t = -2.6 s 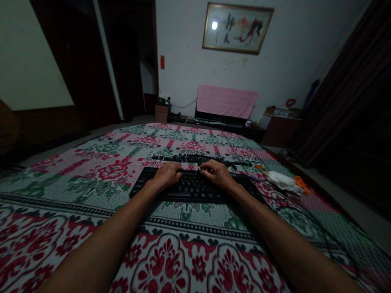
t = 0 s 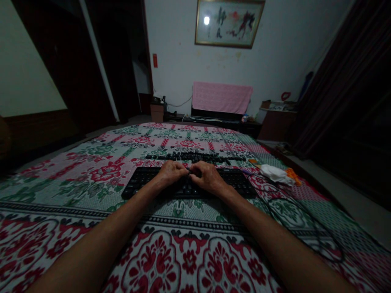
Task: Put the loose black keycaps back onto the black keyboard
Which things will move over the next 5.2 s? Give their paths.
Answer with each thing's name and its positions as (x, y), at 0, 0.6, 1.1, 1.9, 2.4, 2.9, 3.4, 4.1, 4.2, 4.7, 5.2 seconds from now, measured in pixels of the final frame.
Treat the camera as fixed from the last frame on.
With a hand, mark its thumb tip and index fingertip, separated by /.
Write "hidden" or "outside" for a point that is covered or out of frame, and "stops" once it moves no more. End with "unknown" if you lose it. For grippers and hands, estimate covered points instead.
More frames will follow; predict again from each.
small black keycap: (190, 172) (192, 174) (194, 177) (192, 178) (191, 180) (193, 180) (192, 181) hidden hidden hidden hidden
left hand: (187, 172)/(186, 175) (185, 174)/(188, 173) (184, 176)/(188, 176) (186, 178)/(190, 179) (187, 178)/(190, 179) (190, 181)/(192, 181) (190, 182)/(191, 181) (182, 171)/(184, 172) stops
right hand: (193, 176)/(192, 172) (196, 178)/(193, 177) (197, 181)/(195, 180) (197, 183)/(194, 183) (196, 182)/(193, 183) (195, 181)/(194, 183) (195, 182)/(194, 182) (196, 177)/(196, 180) (198, 172)/(197, 174) (197, 162)/(195, 160) (195, 163)/(195, 161)

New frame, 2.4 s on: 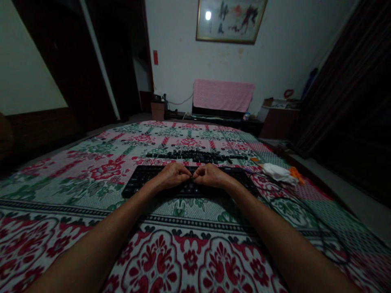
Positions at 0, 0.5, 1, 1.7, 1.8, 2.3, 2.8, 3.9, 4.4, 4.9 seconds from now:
small black keycap: hidden hidden hidden hidden hidden (195, 159) (194, 160) (203, 168) stops
left hand: (188, 177)/(191, 178) (191, 179)/(193, 179) (192, 180)/(192, 180) (183, 170)/(185, 171) stops
right hand: (197, 181)/(194, 182) (196, 180)/(195, 181) (196, 181)/(195, 181) (197, 176)/(197, 179) (199, 170)/(198, 173) (198, 160)/(196, 158) (197, 161)/(196, 160) (207, 171)/(203, 167) (207, 174)/(204, 171) (207, 175)/(204, 172)

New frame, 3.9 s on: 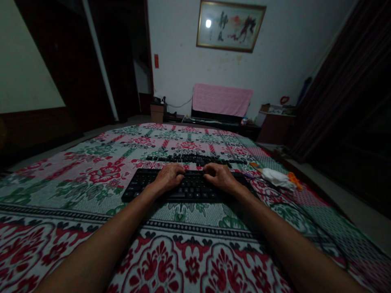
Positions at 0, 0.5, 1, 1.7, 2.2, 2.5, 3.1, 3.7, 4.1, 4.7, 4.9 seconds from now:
small black keycap: (203, 173) (204, 175) (203, 176) (202, 176) (201, 179) (200, 180) (200, 183) (199, 183) (199, 184) hidden hidden
left hand: (182, 176)/(186, 174) (182, 176)/(186, 175) (182, 176)/(186, 174) (183, 176)/(186, 174) (182, 177)/(186, 174) (182, 176)/(186, 174) (198, 184)/(200, 184) (197, 184)/(199, 185) (197, 183)/(198, 185) (190, 176)/(193, 177) (187, 175)/(189, 175)
right hand: (207, 175)/(204, 172) (208, 178)/(205, 175) (208, 179)/(205, 176) (206, 179)/(203, 176) (205, 182)/(202, 180) (204, 185)/(201, 183) (203, 186)/(201, 184) (203, 186)/(200, 185) (204, 185)/(200, 186) (204, 182)/(201, 185) (205, 178)/(202, 180)

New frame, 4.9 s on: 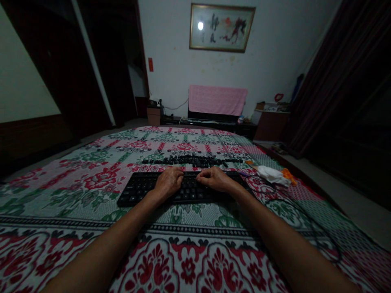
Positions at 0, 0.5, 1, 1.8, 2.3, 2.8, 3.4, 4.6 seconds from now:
small black keycap: hidden (194, 164) (193, 164) (194, 165) (196, 169) (200, 177) (201, 183) (201, 184)
right hand: (200, 179)/(197, 181) (197, 165)/(194, 161) (196, 165)/(195, 162) (196, 167)/(196, 165) (200, 172)/(198, 168) (204, 181)/(202, 177) (204, 187)/(203, 186) (204, 189)/(203, 185)

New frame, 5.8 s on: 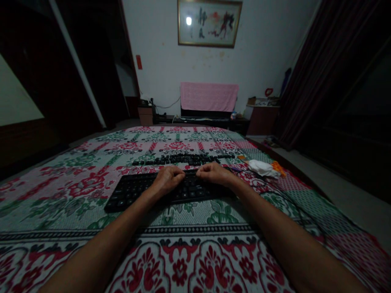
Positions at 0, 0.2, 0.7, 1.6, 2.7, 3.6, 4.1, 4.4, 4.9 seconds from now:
black keyboard: (177, 187) (177, 187) (173, 187) (169, 187) stops
large black keycap: hidden hidden hidden hidden hidden hidden (191, 161) (196, 159) (198, 165)
left hand: (183, 176)/(185, 178) (174, 174)/(176, 173) (173, 177)/(175, 173) (166, 177)/(169, 171) (172, 175)/(175, 172) stops
right hand: (199, 174)/(198, 178) (207, 166)/(205, 167) (220, 171)/(218, 169) (220, 174)/(217, 171) (191, 165)/(188, 158) (191, 165)/(188, 158) (192, 162)/(188, 159) (195, 154)/(192, 154) (198, 163)/(196, 162)

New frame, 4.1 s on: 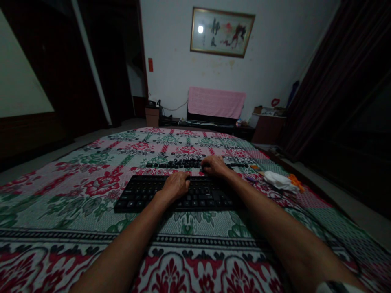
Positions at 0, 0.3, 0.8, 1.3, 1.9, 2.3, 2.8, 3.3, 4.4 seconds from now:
large black keycap: (205, 167) (211, 166) (215, 173) (209, 187) (208, 188) stops
right hand: (206, 169)/(202, 165) (211, 161)/(206, 160) (216, 171)/(213, 169) (212, 185)/(208, 183) (213, 186)/(209, 187) (212, 186)/(208, 187) (213, 187)/(208, 187) (212, 187)/(208, 187) (209, 189)/(206, 188)

